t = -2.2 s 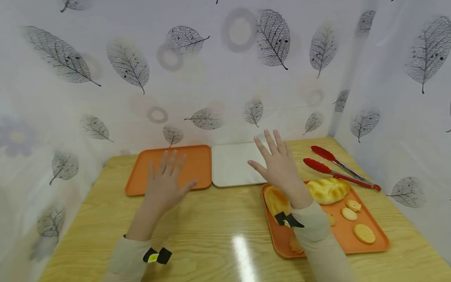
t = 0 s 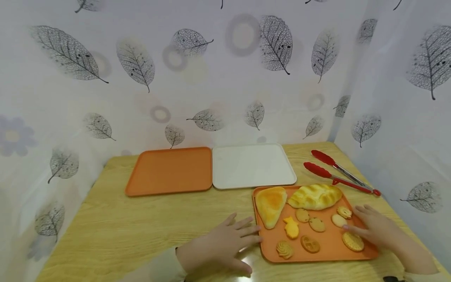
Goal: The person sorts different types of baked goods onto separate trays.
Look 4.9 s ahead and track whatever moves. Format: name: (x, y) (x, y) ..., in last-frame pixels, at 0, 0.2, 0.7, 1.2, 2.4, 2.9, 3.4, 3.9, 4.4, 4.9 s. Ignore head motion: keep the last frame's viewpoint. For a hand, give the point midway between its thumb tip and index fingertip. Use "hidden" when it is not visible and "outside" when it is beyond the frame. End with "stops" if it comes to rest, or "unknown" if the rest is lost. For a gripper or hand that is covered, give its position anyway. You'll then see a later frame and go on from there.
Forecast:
orange tray: (315, 223) (306, 224) (281, 224) (255, 225) (234, 227) stops
left hand: (259, 255) (250, 256) (225, 243) (201, 233) (183, 230) (184, 229) unknown
right hand: (348, 217) (341, 219) (319, 221) (299, 221) (286, 217) (310, 192) (332, 170) (339, 171) (340, 181) (336, 177)

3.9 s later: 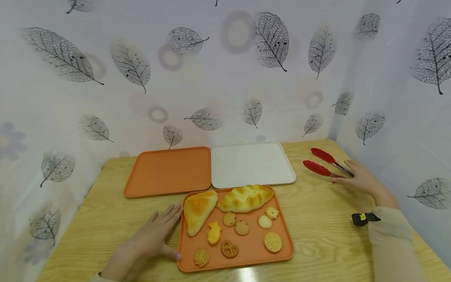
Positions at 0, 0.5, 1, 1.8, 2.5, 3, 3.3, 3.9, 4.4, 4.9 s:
red-tipped metal tongs: (338, 171) (337, 170) (334, 169) (325, 165) (292, 176) (279, 187) (278, 189) (278, 189) (281, 183) (276, 170)
long ridged bread: (246, 199) (246, 199) (246, 199) (246, 199) (246, 199) (246, 199) (246, 199) (244, 196) (246, 189) (242, 176)
right hand: (339, 169) (340, 179) (336, 175) (329, 168) (296, 178) (283, 188) (281, 189) (280, 190) (285, 184) (282, 170)

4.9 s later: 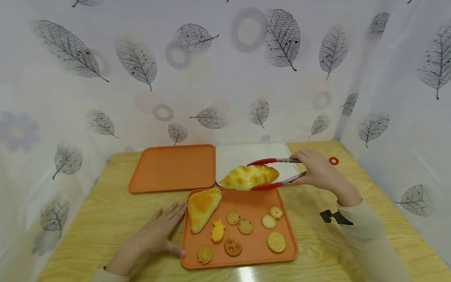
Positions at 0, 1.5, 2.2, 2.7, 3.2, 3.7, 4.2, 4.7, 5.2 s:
red-tipped metal tongs: (285, 172) (226, 142) (215, 148) (215, 148) (219, 149) (227, 158) (238, 171) (239, 186) (233, 193)
long ridged bread: (249, 177) (198, 145) (192, 152) stops
right hand: (291, 172) (229, 142) (218, 149) (216, 149) (222, 149) (232, 158) (243, 172) (245, 184) (238, 190)

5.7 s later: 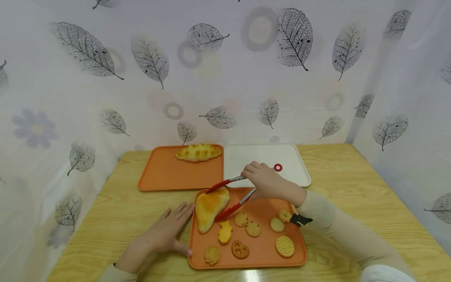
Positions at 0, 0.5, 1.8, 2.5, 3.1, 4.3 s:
red-tipped metal tongs: (241, 192) (250, 189) (228, 161) (204, 160) (194, 161) (198, 161)
triangular bread: (211, 208) (219, 205) (195, 168) (175, 168) (169, 168) (166, 170)
right hand: (245, 190) (255, 188) (231, 163) (208, 162) (198, 163) (202, 164)

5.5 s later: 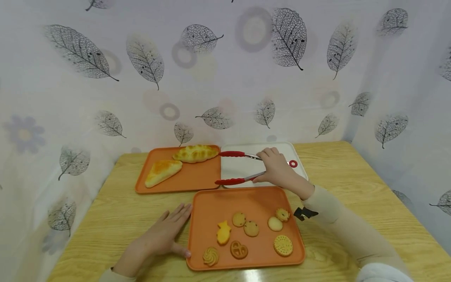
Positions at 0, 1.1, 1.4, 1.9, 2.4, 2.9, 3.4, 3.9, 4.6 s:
red-tipped metal tongs: (249, 167) (295, 185) (303, 193) (313, 199) (314, 200) (314, 189) (314, 173) (319, 165) (314, 157)
small animal-face cookie: (283, 215) (283, 215) (283, 215) (283, 215) (281, 213) (279, 196) (280, 171) (285, 158) (284, 151)
right hand: (254, 169) (301, 187) (309, 193) (317, 200) (318, 201) (319, 189) (321, 176) (323, 167) (317, 158)

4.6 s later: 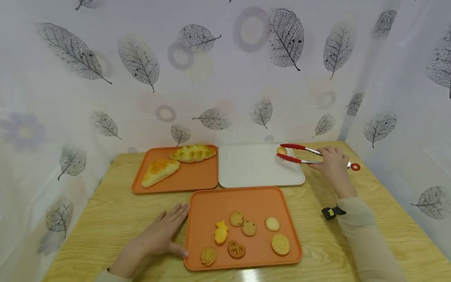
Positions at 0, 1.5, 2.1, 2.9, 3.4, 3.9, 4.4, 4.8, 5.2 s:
red-tipped metal tongs: (311, 157) (307, 157) (296, 161) (299, 195) (304, 210) (305, 210) (309, 200) (313, 190) (318, 176)
plain pale round cookie: (272, 224) (272, 224) (272, 224) (272, 224) (272, 224) (272, 223) (274, 209) (277, 192) (283, 170)
right hand: (314, 158) (310, 158) (300, 164) (304, 196) (308, 210) (308, 211) (313, 201) (318, 192) (323, 181)

